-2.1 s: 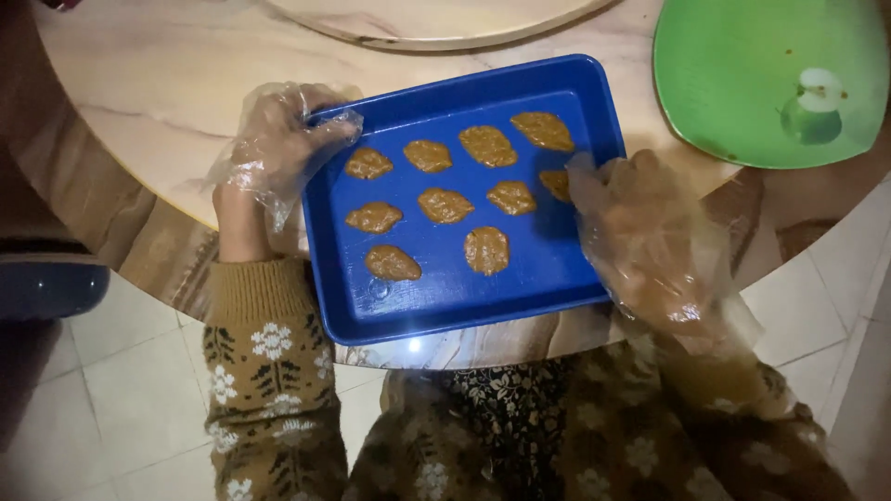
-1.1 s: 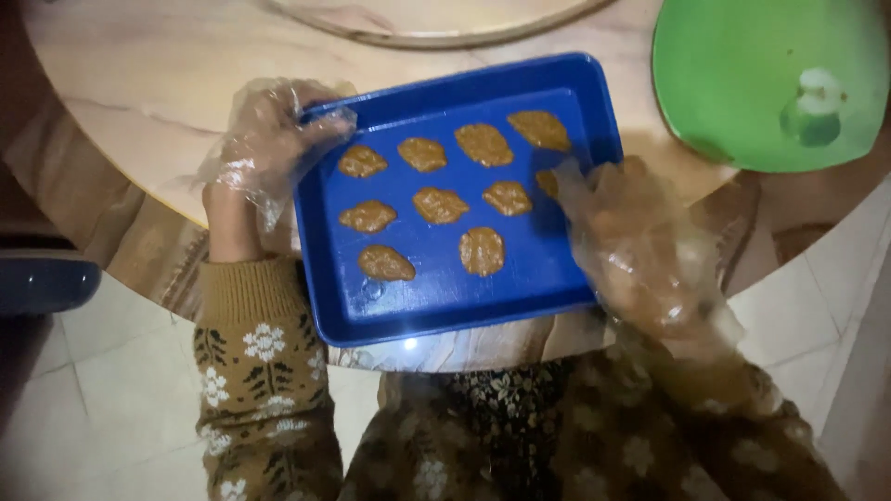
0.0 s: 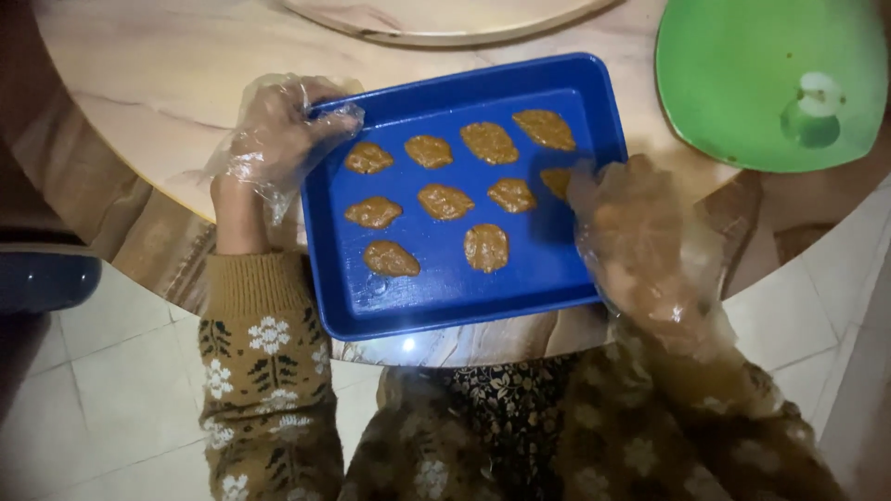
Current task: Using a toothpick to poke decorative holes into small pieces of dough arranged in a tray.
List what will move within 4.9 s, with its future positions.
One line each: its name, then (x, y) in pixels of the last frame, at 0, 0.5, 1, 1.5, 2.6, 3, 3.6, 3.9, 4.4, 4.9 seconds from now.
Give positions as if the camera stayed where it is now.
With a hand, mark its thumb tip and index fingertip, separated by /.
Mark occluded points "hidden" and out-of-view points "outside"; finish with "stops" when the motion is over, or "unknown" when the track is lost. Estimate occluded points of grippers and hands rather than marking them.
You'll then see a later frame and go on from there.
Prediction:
right hand: (596, 202)/(589, 173) (603, 209)/(588, 174) (615, 198)/(600, 184) (599, 202)/(588, 171) (600, 212)/(616, 226) (599, 233)/(605, 223) (607, 223)/(598, 189) (593, 231)/(599, 205) (595, 227)/(597, 211) (602, 230)/(588, 185)

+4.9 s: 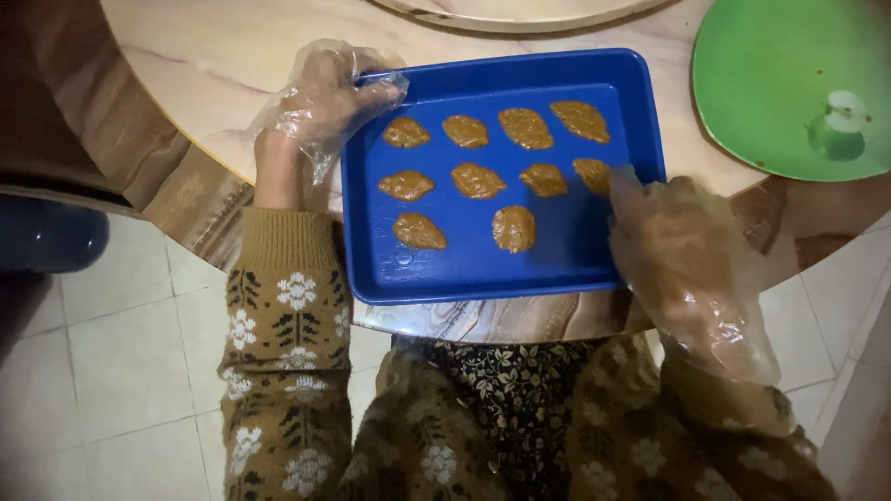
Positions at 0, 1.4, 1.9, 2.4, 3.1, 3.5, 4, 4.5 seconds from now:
left hand: (400, 87)/(398, 73) (364, 31)/(352, 50) (353, 57)/(367, 39) (331, 46)/(337, 63) (405, 63)/(389, 65) (406, 69)/(391, 67) (405, 72)/(391, 73) (402, 69)/(398, 71)
right hand: (629, 218)/(618, 174) (644, 203)/(623, 167) (600, 216)/(603, 164) (588, 214)/(595, 160) (619, 220)/(601, 165) (610, 210)/(611, 160) (590, 192)/(597, 162) (602, 192)/(592, 172)

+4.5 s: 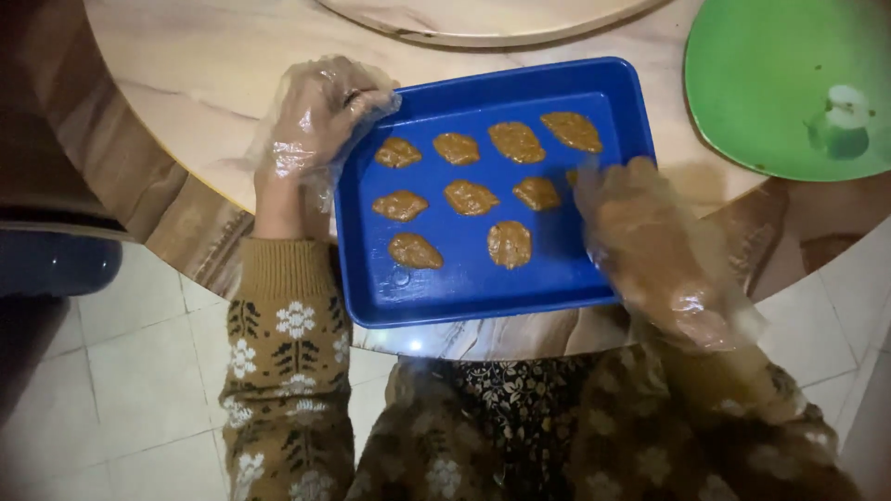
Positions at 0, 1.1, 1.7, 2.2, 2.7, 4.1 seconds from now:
right hand: (602, 209)/(591, 190) (614, 202)/(617, 169) (610, 208)/(605, 171) (611, 220)/(604, 181) (605, 234)/(594, 179) (610, 199)/(606, 175)

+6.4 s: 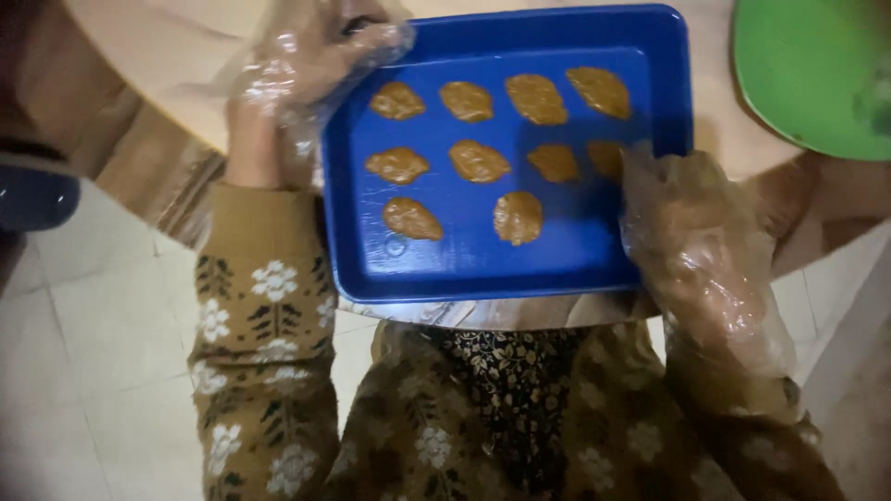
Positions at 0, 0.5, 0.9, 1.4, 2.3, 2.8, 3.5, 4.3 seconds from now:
right hand: (639, 193)/(632, 143) (656, 203)/(657, 158) (679, 205)/(665, 168) (662, 215)/(658, 159) (645, 217)/(641, 161) (636, 211)/(626, 154) (620, 205)/(615, 156) (617, 196)/(611, 148)

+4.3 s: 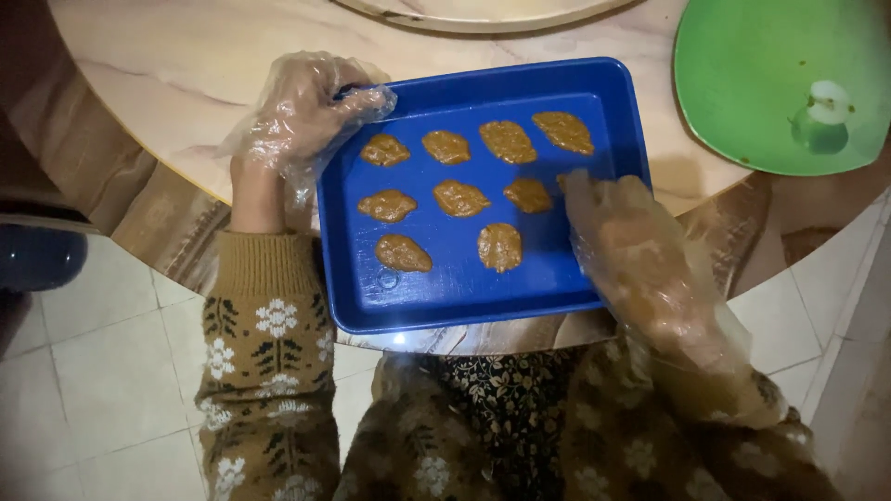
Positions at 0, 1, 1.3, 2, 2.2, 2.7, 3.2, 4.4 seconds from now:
right hand: (586, 221)/(576, 179) (592, 202)/(585, 159) (597, 206)/(594, 171) (616, 218)/(608, 180) (619, 225)/(610, 190) (623, 230)/(614, 209) (619, 227)/(612, 203) (599, 190)/(593, 149)

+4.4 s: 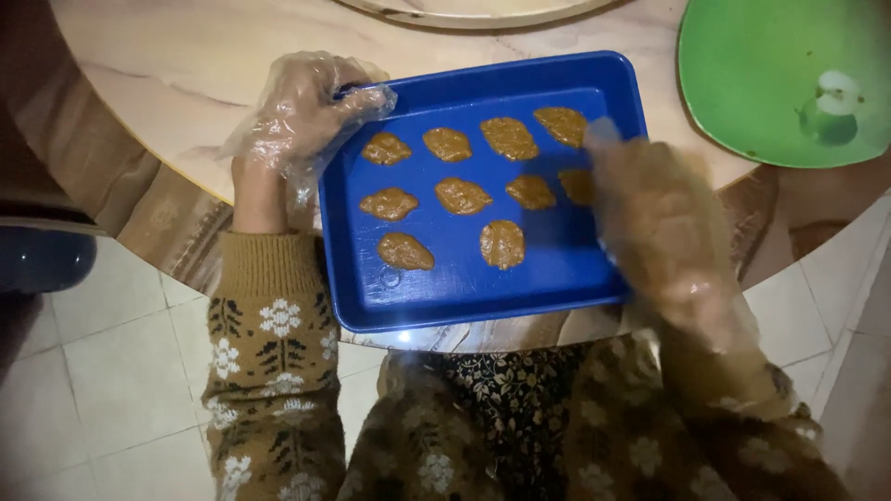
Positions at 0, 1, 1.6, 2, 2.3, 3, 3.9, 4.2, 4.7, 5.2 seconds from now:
right hand: (601, 189)/(594, 148) (568, 178)/(566, 169) (562, 173)/(551, 173) (585, 201)/(600, 166) (588, 199)/(590, 155) (606, 215)/(598, 177) (592, 192)/(572, 173) (572, 186)/(559, 172) (584, 183)/(555, 163) (606, 127)/(604, 165)

